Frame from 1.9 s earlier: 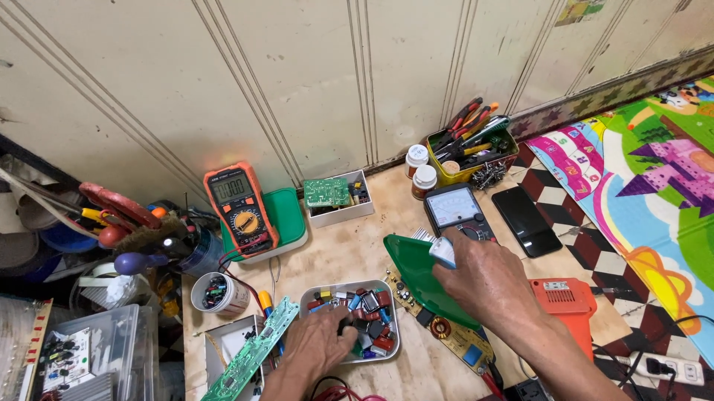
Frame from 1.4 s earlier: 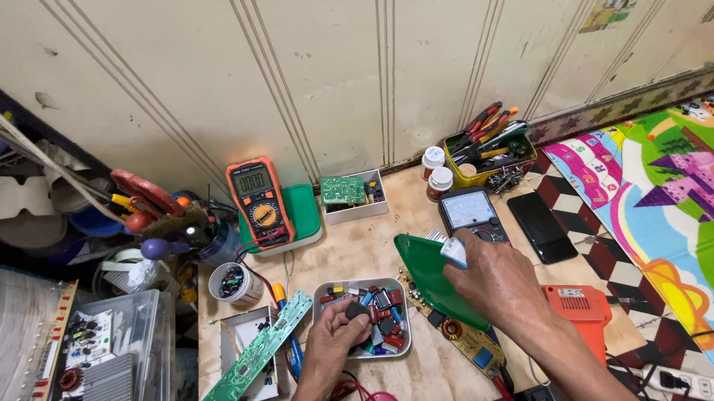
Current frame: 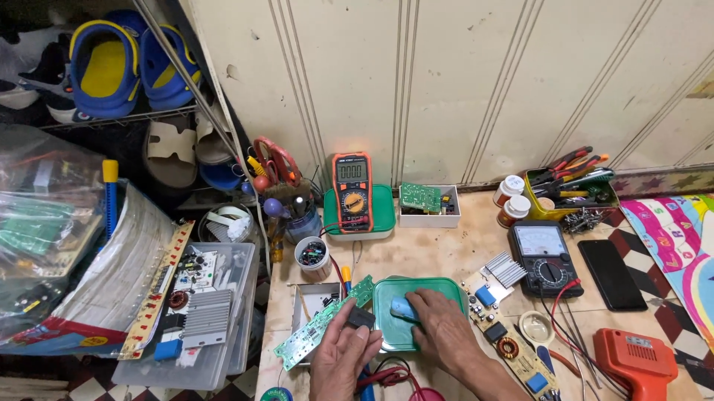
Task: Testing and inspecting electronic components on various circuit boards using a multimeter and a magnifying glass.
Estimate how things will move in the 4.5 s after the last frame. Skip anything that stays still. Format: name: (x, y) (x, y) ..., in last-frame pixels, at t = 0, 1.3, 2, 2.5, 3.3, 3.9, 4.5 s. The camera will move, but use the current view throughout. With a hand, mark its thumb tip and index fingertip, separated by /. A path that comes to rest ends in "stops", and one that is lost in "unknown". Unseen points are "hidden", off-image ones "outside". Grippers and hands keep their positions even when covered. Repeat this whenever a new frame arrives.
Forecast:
black block capacitor: (360, 319) (364, 339) (371, 321) (379, 322) (365, 309) (373, 305) hidden
light blue stick-shaped tool: (404, 311) (447, 290) (481, 299) (477, 299) (482, 323) (486, 327) (468, 361)
left hand: (365, 328)/(349, 302) (380, 329)/(371, 321) (385, 311)/(374, 297) (392, 314)/(381, 284) (381, 301)/(380, 305) (382, 302)/(375, 297) (416, 311)/(405, 286)
right hand: (414, 331)/(409, 295) (448, 300)/(455, 291) (466, 304)/(474, 316) (458, 300)/(467, 312) (469, 328)/(473, 335) (470, 330)/(471, 341) (458, 382)/(479, 358)

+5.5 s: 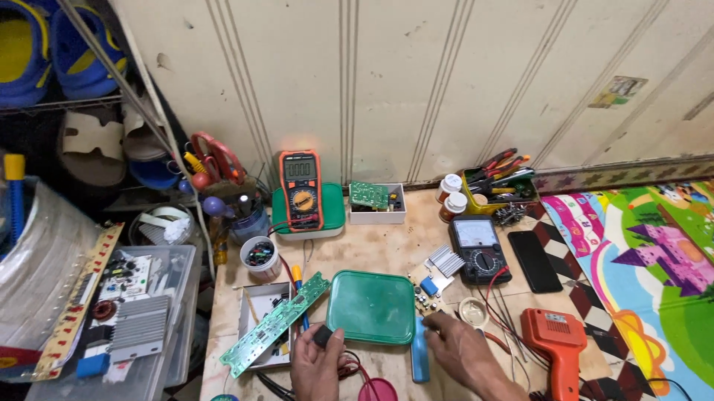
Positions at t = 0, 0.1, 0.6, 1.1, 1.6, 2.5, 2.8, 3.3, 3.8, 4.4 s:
black block capacitor: (322, 335) (293, 337) (218, 383) outside (227, 388) (316, 333) (328, 331) (329, 339) (335, 344) (336, 346)
red and black multimeter probes: hidden (329, 372) (329, 372) (298, 388) outside (375, 356) (382, 350) (377, 351) stops
left hand: (340, 331)/(323, 327) (309, 331)/(294, 323) (216, 372)/(208, 369) (232, 399)/(232, 386) (217, 394)/(217, 369) (310, 339)/(315, 316) (322, 341)/(323, 316) (328, 351)/(326, 324) (334, 357)/(328, 325) (332, 357)/(330, 327)
right hand: (428, 331)/(422, 324) (397, 348)/(392, 348) (332, 383)/(319, 369) (328, 380)/(322, 377) outside/(311, 398) (361, 356)/(358, 362) (363, 346)/(360, 358) (357, 352)/(352, 359) (356, 355)/(347, 356) (355, 363)/(343, 347)

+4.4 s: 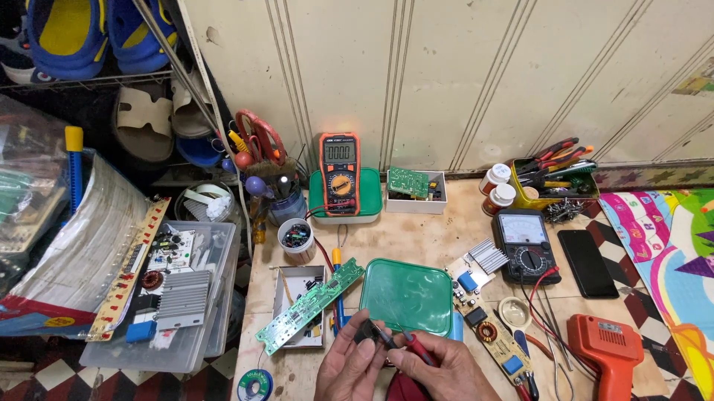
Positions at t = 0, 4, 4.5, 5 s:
red and black multimeter probes: (415, 350) hidden hidden (392, 351)
right hand: (392, 355)/(379, 337) (345, 187)/(349, 192) unknown

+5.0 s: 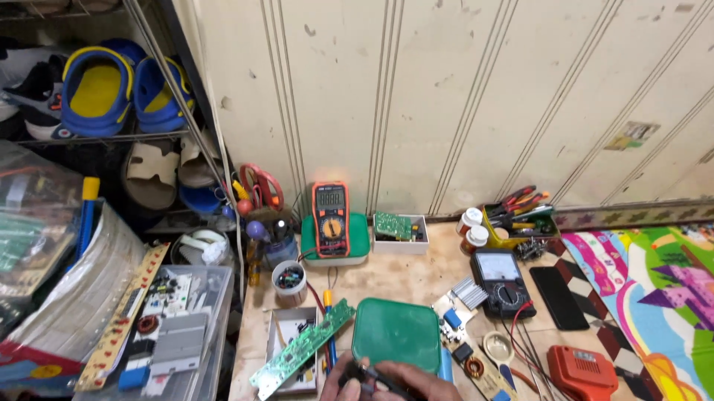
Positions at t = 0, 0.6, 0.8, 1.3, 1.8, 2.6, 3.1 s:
black block capacitor: (354, 374) (362, 375) (366, 377) (364, 378) (370, 376) stops
red and black multimeter probes: (390, 385) (412, 395) (411, 394) (407, 390) (409, 384) stops
left hand: (350, 384)/(354, 358) (355, 389)/(358, 354) (362, 392)/(360, 354) (365, 391)/(359, 356) (372, 391)/(366, 355) (371, 389)/(370, 356) (374, 389)/(372, 356)
right hand: (376, 388)/(374, 367) outside/(392, 368) outside/(395, 369) (393, 392)/(390, 367) (390, 387)/(389, 367) (396, 393)/(393, 366) (400, 391)/(395, 364)

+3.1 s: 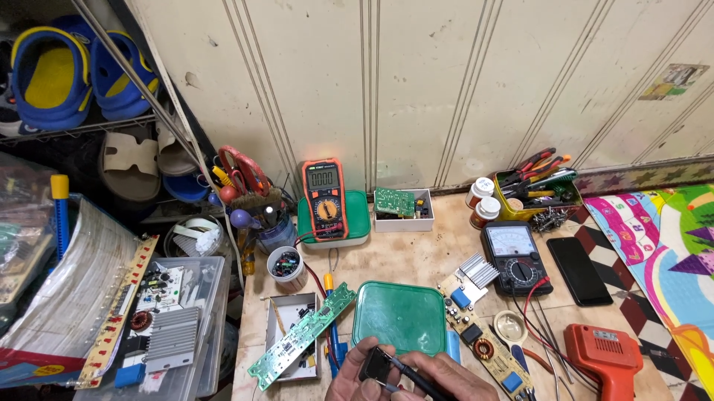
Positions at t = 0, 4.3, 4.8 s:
right hand: (399, 388)/(394, 358) (456, 341)/(457, 326) (465, 343)/(480, 311)

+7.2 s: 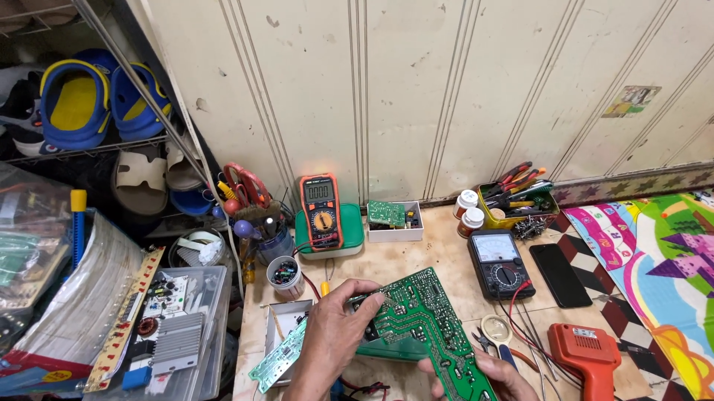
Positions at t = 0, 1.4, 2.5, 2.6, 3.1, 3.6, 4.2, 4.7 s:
yellow and green circuit board with heatsink: (422, 323) (415, 324) (414, 326) (416, 329) (415, 327) (399, 318) stops
left hand: (381, 296)/(382, 296) (366, 302)/(371, 280) (374, 313)/(377, 295) (371, 310)/(383, 296) (374, 315)/(374, 309) (363, 325)/(357, 323) (334, 317)/(340, 322) (490, 396)/(483, 372)
right hand: (479, 360)/(439, 337) (447, 392)/(441, 332) (452, 379)/(441, 331) (457, 376)/(440, 331) (446, 319)/(444, 320) (409, 295)/(412, 296) (458, 278)/(469, 303) (523, 342)/(536, 360)

